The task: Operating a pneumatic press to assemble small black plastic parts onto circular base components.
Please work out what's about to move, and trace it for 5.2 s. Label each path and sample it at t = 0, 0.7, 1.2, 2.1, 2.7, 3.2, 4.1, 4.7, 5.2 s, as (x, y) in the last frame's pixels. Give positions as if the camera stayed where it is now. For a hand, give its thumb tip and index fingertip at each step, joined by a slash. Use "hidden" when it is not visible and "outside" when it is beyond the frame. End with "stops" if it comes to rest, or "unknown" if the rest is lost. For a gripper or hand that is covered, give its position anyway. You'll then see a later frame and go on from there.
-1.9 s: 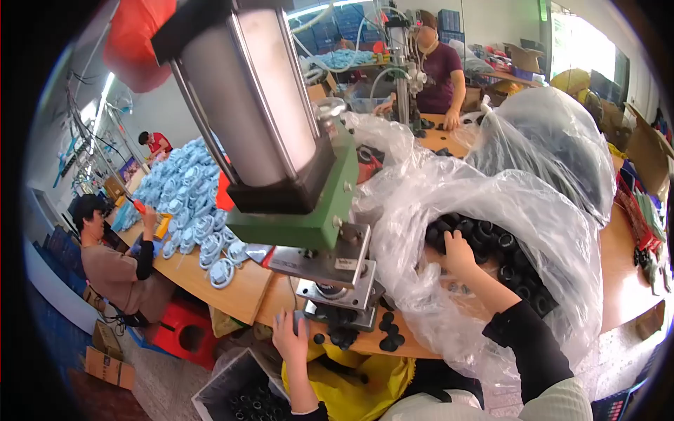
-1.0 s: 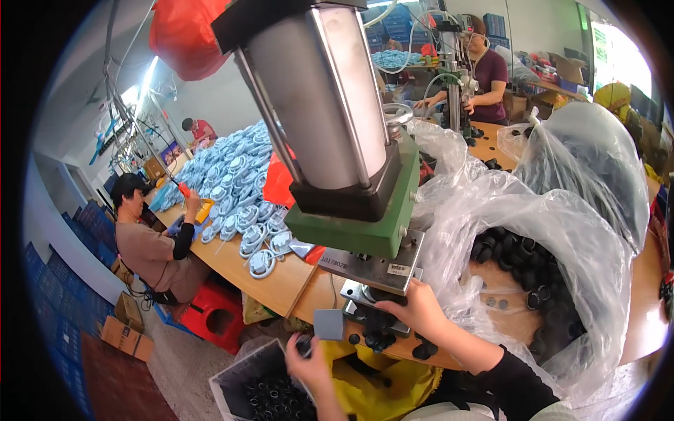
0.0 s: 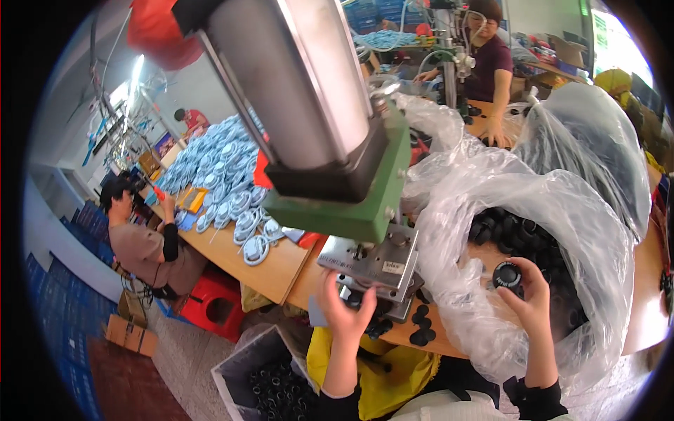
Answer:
black plastic ring cap: (328, 316) (286, 361) hidden hidden hidden hidden hidden hidden hidden
black plastic ring cap: (508, 276) (421, 282) (360, 282) hidden hidden hidden hidden hidden hidden
black plastic ring cap: hidden (518, 294) (517, 292) (380, 282) (354, 278) (326, 315) (272, 379) hidden hidden
black plastic ring cap: hidden hidden hidden hidden (476, 233) (484, 247) (380, 269) (328, 294) (329, 316)
left hand: (370, 290)/(336, 270) (297, 355)/(269, 358) (332, 303)/(324, 293) (326, 319)/(309, 319) (324, 298)/(317, 291) (363, 286)/(333, 265) (279, 374)/(260, 373) (340, 294)/(332, 286) (347, 309)/(325, 297)
right hand: (499, 291)/(511, 261) (365, 291)/(369, 271) (512, 307)/(523, 281) (380, 299)/(387, 266) (472, 241)/(476, 227) (479, 256)/(483, 241) (373, 281)/(376, 259) (462, 320)/(469, 290) (412, 347)/(412, 320)

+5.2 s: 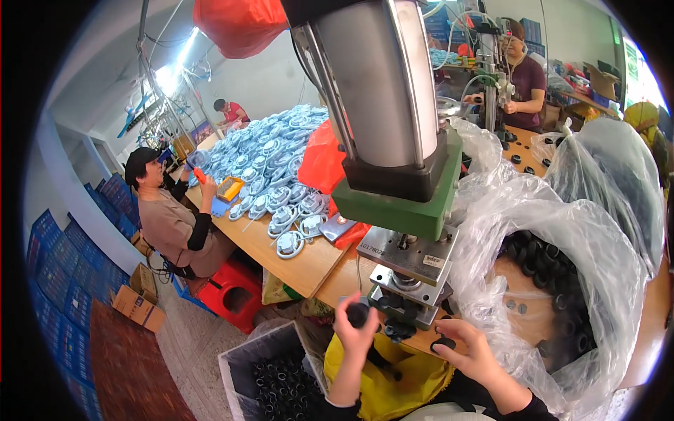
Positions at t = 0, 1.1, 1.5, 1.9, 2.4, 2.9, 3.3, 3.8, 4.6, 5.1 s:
black plastic ring cap: (443, 345) hidden hidden (393, 274) hidden hidden hidden hidden hidden hidden
black plastic ring cap: hidden (535, 393) (514, 366) (495, 343) (403, 285) (384, 285) (389, 282) (397, 278) hidden hidden
black plastic ring cap: hidden hidden hidden hidden hidden hidden (497, 254) (505, 308) hidden hidden
left hand: (376, 309)/(357, 296) (368, 319)/(355, 295) (366, 304)/(350, 281) (414, 269)/(398, 252) (295, 368)/(265, 376) (353, 293)/(349, 282) (359, 295)/(354, 284) (420, 267)/(403, 252) (340, 304)/(328, 291) (368, 295)/(361, 283)
right hand: (435, 351)/(438, 325) (565, 399)/(534, 372) unknown

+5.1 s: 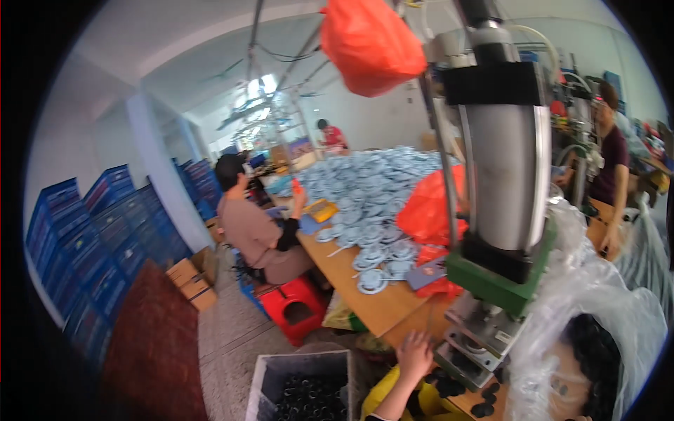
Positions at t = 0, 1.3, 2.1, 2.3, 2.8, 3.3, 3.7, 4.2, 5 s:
black plastic ring cap: hidden (483, 346) (474, 341) (474, 341) (474, 341) (470, 339) (470, 340) (468, 339) hidden
black plastic ring cap: hidden hidden hidden (601, 393) (600, 396) (595, 396) (591, 394) (590, 393) (573, 405)
left hand: (434, 346)/(431, 333) (349, 395)/(321, 391) (432, 344)/(431, 333) (430, 344)/(430, 333) (455, 347)/(444, 326) (485, 340)/(474, 323) (484, 339)/(475, 328) (481, 339)/(472, 329) (479, 309)/(464, 306)
right hand: outside/(577, 419) (477, 351)/(488, 337) (572, 407)/(593, 389) (584, 409)/(597, 393) (595, 398)/(604, 392) (590, 399)/(598, 391) (584, 398)/(594, 388) (584, 395)/(597, 383) (562, 414)/(574, 403)

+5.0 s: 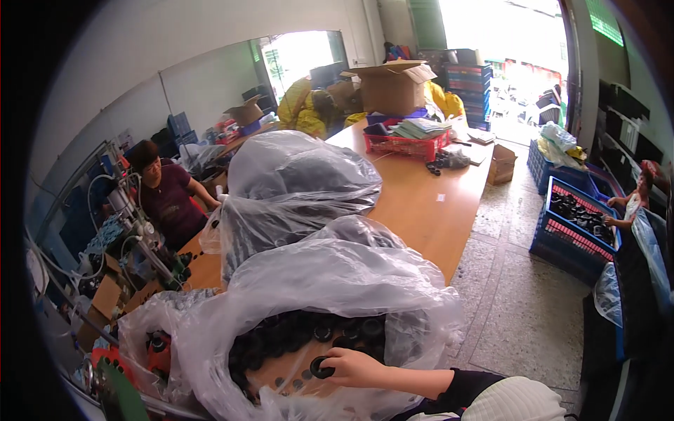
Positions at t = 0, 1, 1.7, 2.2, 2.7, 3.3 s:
black plastic ring cap: (322, 366) (296, 399) (307, 387) (293, 405) (287, 416) outside
right hand: (328, 380)/(321, 365) (310, 406)/(297, 398) (320, 398)/(310, 388) (305, 417)/(295, 406) outside/(289, 415) outside

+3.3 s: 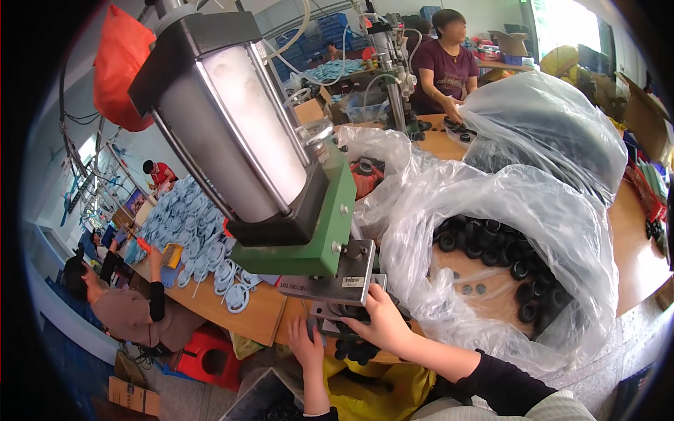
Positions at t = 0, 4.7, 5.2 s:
right hand: (345, 319)/(348, 293) (527, 326)/(551, 306) unknown

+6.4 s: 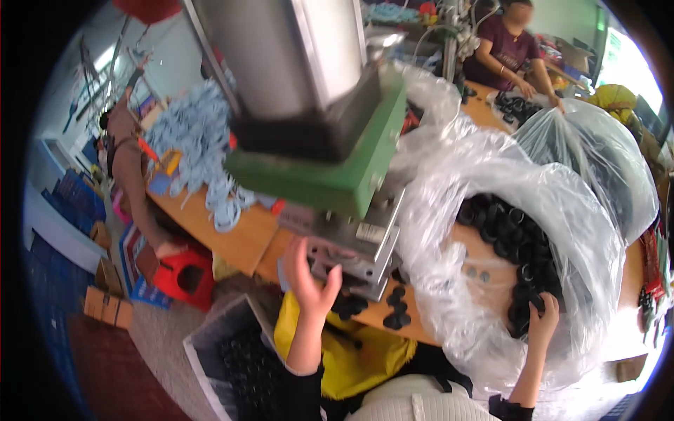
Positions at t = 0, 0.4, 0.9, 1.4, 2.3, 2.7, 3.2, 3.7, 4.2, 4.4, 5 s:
black plastic ring cap: (538, 303) (441, 288) (361, 258) (349, 252) stops
left hand: (334, 265)/(304, 241) (363, 247)/(339, 233) (262, 380)/(241, 390) (298, 276)/(285, 266) (307, 267)/(301, 257) (309, 268)/(301, 255) unknown
right hand: (534, 306)/(540, 297) (437, 305)/(446, 283) (355, 256)/(365, 238) (406, 296)/(412, 267) (464, 302)/(473, 279) (500, 294)/(506, 284) (518, 295)/(522, 279) (511, 297)/(517, 284) (506, 292)/(517, 279) (503, 291)/(512, 276) (499, 292)/(509, 276)

